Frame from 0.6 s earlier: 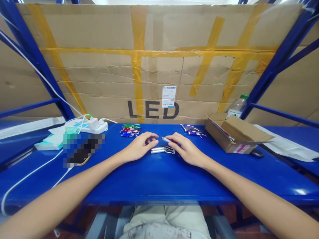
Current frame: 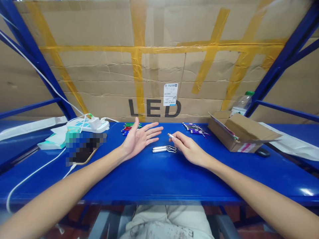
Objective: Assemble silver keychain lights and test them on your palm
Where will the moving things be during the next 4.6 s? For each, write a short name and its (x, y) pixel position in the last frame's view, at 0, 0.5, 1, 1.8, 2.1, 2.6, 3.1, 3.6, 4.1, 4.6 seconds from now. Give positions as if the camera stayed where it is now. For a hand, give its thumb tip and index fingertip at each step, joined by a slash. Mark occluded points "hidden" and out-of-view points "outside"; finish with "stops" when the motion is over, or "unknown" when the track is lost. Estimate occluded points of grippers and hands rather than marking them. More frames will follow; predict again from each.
silver keychain light with carabiner: (172, 137) (170, 145) (172, 151) (173, 149) (172, 154) (173, 151) (176, 143) (172, 143) (175, 138) (171, 151)
right hand: (171, 138)/(170, 143) (168, 146)/(167, 150) (168, 152)/(168, 155) (169, 149)/(170, 152) (169, 154)/(171, 157) (169, 151)/(171, 154) (171, 143)/(172, 148) (170, 144)/(168, 147) (174, 141)/(168, 140) (168, 151)/(164, 153)

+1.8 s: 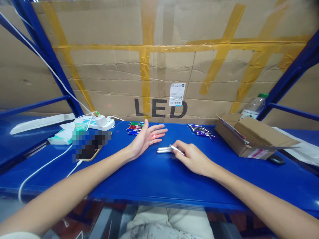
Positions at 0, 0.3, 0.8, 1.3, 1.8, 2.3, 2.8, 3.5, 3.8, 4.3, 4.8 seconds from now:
silver keychain light with carabiner: (177, 150) (177, 155) (178, 152) (181, 144) (177, 144) (180, 139) (176, 152) (176, 144) (179, 140) (172, 158) (172, 169)
left hand: (148, 117)/(166, 125) (148, 117)/(166, 125) (150, 118)/(168, 127) (150, 118)/(166, 126) (150, 118)/(165, 126) (150, 118)/(164, 125) (150, 118)/(164, 126) (150, 118)/(165, 126) (149, 117)/(165, 126) (158, 125)/(165, 129) (167, 139)/(167, 141)
right hand: (174, 150)/(175, 154) (173, 156)/(176, 159) (173, 152)/(175, 156) (177, 144)/(177, 149) (175, 145)/(173, 148) (179, 142)/(173, 141) (173, 152)/(168, 153) (175, 147)/(171, 147) (177, 143)/(172, 141) (170, 159)/(168, 159) (171, 155)/(172, 160)

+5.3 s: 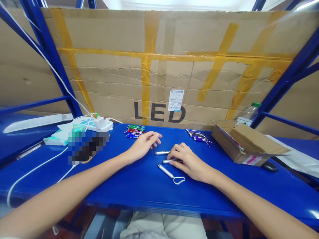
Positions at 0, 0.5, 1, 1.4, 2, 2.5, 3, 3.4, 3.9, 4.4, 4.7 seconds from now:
silver keychain light with carabiner: (169, 161) (175, 149) (177, 151) (175, 156) (178, 148) (175, 151) (172, 159) (174, 156) (173, 153) stops
left hand: (160, 133)/(162, 138) (152, 124)/(160, 131) stops
right hand: (169, 161)/(167, 162) (173, 149)/(174, 155) (173, 151)/(174, 158) (172, 156)/(171, 162) (175, 149)/(172, 152) (173, 151)/(168, 152) (170, 161)/(164, 160) (171, 157)/(166, 158) (171, 154)/(167, 157) (173, 151)/(167, 150) (173, 153)/(172, 152)

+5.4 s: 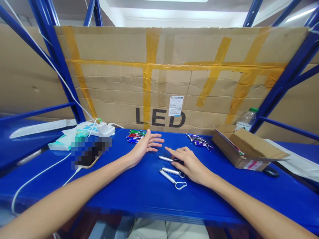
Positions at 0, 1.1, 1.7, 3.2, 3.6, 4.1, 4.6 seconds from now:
silver keychain light with carabiner: (168, 159) (180, 144) (182, 150) (180, 153) (181, 150) (177, 153) (174, 158)
right hand: (172, 162)/(164, 149) (180, 147)/(176, 146) (178, 150)/(176, 153) (177, 153)/(173, 155) (178, 152)/(175, 153) (176, 154)/(172, 155) (173, 160)/(170, 161)

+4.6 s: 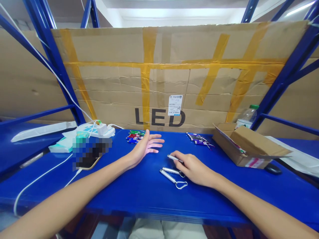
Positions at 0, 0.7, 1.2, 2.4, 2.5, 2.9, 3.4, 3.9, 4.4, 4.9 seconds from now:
silver keychain light with carabiner: (174, 158) (174, 156) (174, 156) (176, 153) (177, 152) (177, 152) (177, 150) (175, 157) (172, 162) (172, 164)
right hand: (174, 159)/(170, 160) (174, 157)/(170, 159) (174, 158)/(170, 159) (176, 155)/(171, 156) (176, 153)/(171, 154) (176, 153)/(172, 153) (176, 153)/(173, 153) (175, 158)/(172, 161) (173, 164)/(167, 162) (172, 165)/(167, 164)

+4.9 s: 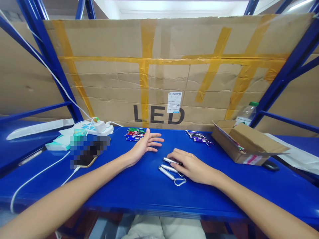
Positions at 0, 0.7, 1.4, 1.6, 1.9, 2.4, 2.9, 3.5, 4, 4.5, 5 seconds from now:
silver keychain light with carabiner: (171, 169) (171, 169) (171, 169) (170, 171) (170, 156) (177, 145) (176, 149) (180, 147) (177, 148) (175, 154) (174, 150)
left hand: (151, 126)/(162, 135) (152, 127)/(162, 136) (152, 127)/(162, 136) (152, 127)/(162, 135) (152, 127)/(162, 136) (151, 127)/(162, 136) (152, 127)/(162, 135) (151, 127)/(161, 134) (149, 125)/(158, 131) stops
right hand: (171, 163)/(166, 161) (169, 166)/(165, 163) (170, 170)/(171, 171) (170, 173)/(170, 171) (171, 157)/(173, 159) (176, 148)/(172, 151) (174, 149)/(172, 154) (177, 148)/(172, 148) (176, 150)/(171, 150) (174, 155)/(170, 157) (175, 152)/(169, 150)

